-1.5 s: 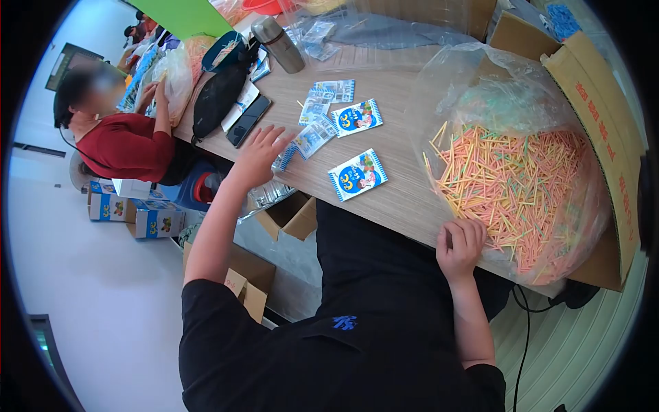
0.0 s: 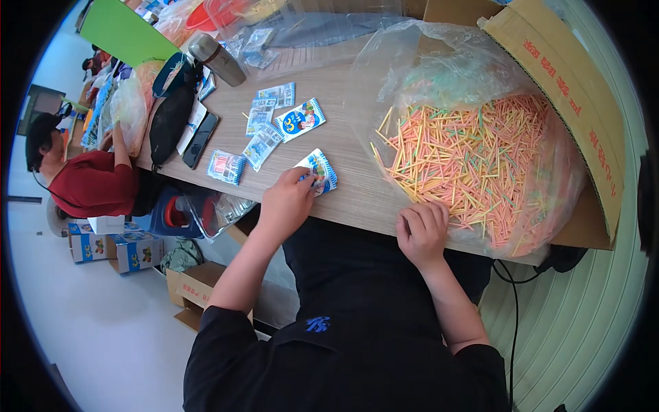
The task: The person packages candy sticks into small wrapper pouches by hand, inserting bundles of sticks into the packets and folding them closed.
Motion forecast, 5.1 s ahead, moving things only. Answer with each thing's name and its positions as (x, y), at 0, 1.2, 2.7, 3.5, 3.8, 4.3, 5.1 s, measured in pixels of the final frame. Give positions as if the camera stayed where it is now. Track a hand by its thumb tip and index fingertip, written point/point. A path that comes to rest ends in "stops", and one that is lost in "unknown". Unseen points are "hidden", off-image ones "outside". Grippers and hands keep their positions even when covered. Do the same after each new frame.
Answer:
blue and white candy pouch: (317, 172) (385, 219) (398, 225) (372, 194) stops
left hand: (309, 191)/(313, 182) (378, 227)/(387, 202) (388, 231)/(396, 206) (387, 216)/(383, 186) (388, 216)/(384, 190) stops
right hand: (402, 215)/(405, 214) (389, 244)/(398, 229) (399, 254)/(406, 238) (565, 122)/(577, 113) (571, 123)/(583, 114) (575, 116)/(586, 107) (477, 133)/(487, 119)

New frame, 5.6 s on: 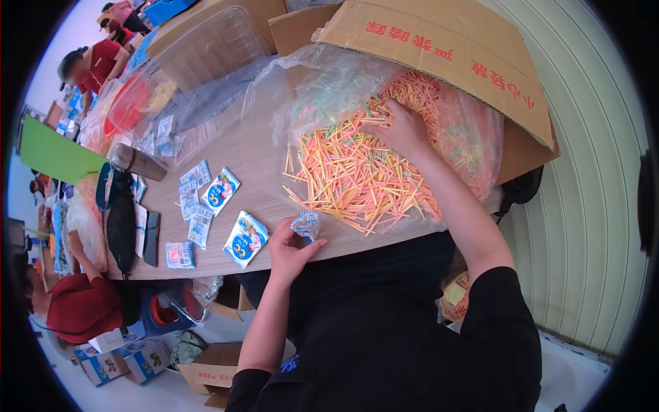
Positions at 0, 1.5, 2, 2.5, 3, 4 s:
blue and white candy pouch: (306, 226) (311, 194) (301, 161) (303, 152) (302, 143) (273, 171)
bundle of candy sticks: (377, 116) (365, 130) (351, 136) (337, 140) (337, 141) (328, 149)
left hand: (324, 242)/(313, 221) (341, 217)/(329, 195) (329, 172)/(317, 150) (331, 162)/(320, 143) (329, 150)/(319, 131) (307, 185)/(295, 167)
right hand: (361, 128)/(384, 110) (394, 100)/(370, 119) (369, 113)/(359, 117) (348, 117)/(339, 114) (356, 116)/(334, 111) (340, 112)/(331, 128)

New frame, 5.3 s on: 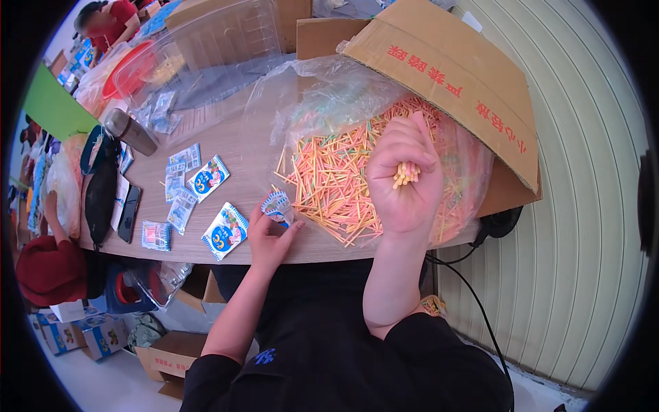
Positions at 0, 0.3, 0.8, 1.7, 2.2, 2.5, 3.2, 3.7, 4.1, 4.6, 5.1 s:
blue and white candy pouch: (277, 207) (277, 207) (278, 208) (284, 209) (292, 214) (293, 214) (292, 217) (292, 215) (294, 216) (295, 215) (290, 213)
bundle of candy sticks: (406, 174) (404, 174) (401, 174) (355, 179) (304, 194) (305, 191) (305, 195) (309, 194) (309, 199) (302, 201) (291, 209)
right hand: (419, 112)/(426, 146) (418, 116)/(426, 148) (414, 119)/(423, 148) (379, 125)/(377, 155) (325, 144)/(313, 174) (325, 145)/(314, 170) (324, 152)/(314, 179) (328, 152)/(319, 178) (321, 155)/(314, 178) (316, 158)/(307, 185) (307, 177)/(281, 190)

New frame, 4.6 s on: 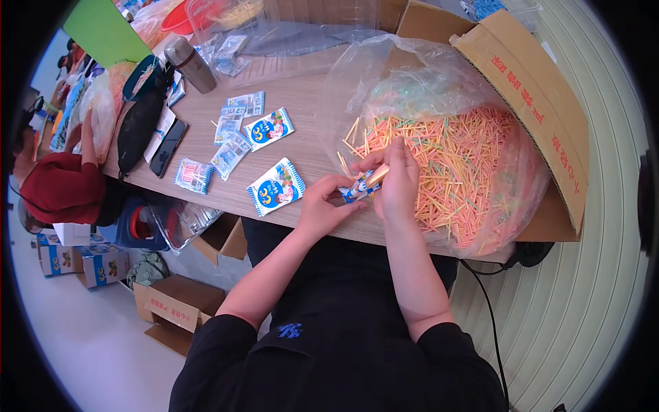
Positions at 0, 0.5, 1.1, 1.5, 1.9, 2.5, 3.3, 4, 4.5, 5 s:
blue and white candy pouch: (358, 188) (357, 185) (347, 185) (349, 187) (355, 194) (338, 222) (203, 175) (194, 174) stops
bundle of candy sticks: (377, 176) (367, 181) (353, 179) (353, 177) hidden hidden hidden hidden hidden hidden
left hand: (362, 205)/(353, 185) (362, 205)/(352, 182) (353, 197)/(343, 180) (355, 204)/(350, 186) (336, 209)/(347, 202) (339, 228)/(346, 213) (211, 175)/(210, 163) (205, 183)/(197, 171) (148, 203)/(124, 185) (93, 136)/(64, 148)
right hand: (402, 137)/(387, 162) (393, 153)/(359, 159) (356, 190)/(366, 179) (362, 195)/(365, 194) (377, 204)/(380, 201) (365, 226)/(368, 219) (365, 227)/(375, 213) (363, 226)/(374, 215) (364, 228)/(375, 217) (366, 228)/(382, 215)

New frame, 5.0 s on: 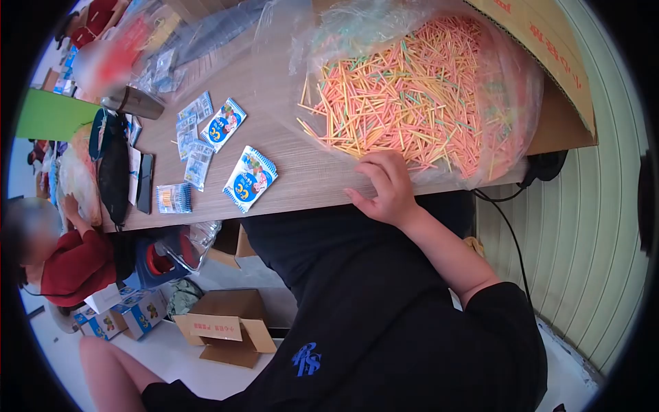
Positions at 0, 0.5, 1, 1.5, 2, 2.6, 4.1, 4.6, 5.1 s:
blue and white candy pouch: (250, 178) (250, 178) (250, 178) (250, 178) (251, 169) (325, 171) hidden (350, 209) (355, 207)
left hand: (72, 212)/(54, 235) (65, 199)/(41, 238) (74, 196)/(48, 222) (261, 186)/(242, 167) (250, 192)/(245, 176) (317, 174)/(313, 167) (350, 218)/(364, 180) (364, 224)/(362, 171) (354, 214)/(356, 183)
right hand: (350, 189)/(361, 170) (351, 188)/(362, 170) (350, 190)/(361, 170) (349, 194)/(360, 174) (350, 191)/(360, 172) (357, 210)/(365, 184) (355, 243)/(355, 224) (369, 227)/(363, 219) (373, 235)/(368, 217)

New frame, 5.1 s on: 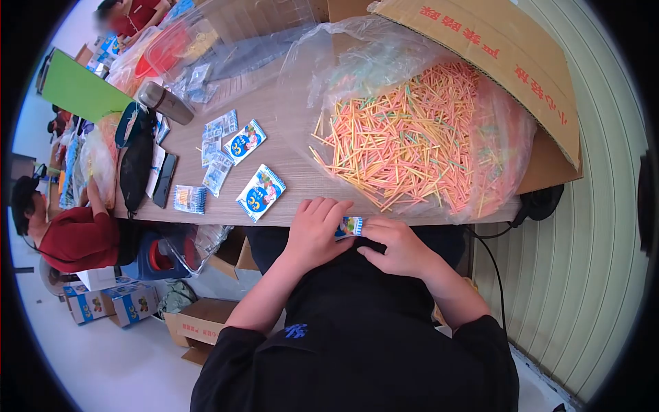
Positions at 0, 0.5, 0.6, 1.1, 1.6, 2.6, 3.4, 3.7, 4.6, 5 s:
blue and white candy pouch: (348, 227) (353, 228) (354, 228) (358, 229) (352, 215) (336, 192) stops
bundle of candy sticks: hidden hidden hidden hidden hidden hidden hidden (440, 80) (421, 80) (414, 107)
left hand: (347, 234)/(350, 206) (355, 241)/(364, 220) (348, 226)/(353, 206) (343, 235)/(351, 219) (336, 222)/(342, 200) (335, 201)/(332, 181) stops
right hand: (361, 252)/(357, 236) (361, 264)/(359, 247) (362, 257)/(360, 242) (355, 256)/(353, 238) (356, 247)/(360, 227) (492, 64)/(496, 57) (477, 73)/(494, 59) (429, 89)/(438, 61) (396, 72)/(407, 86) (406, 72)/(407, 87)

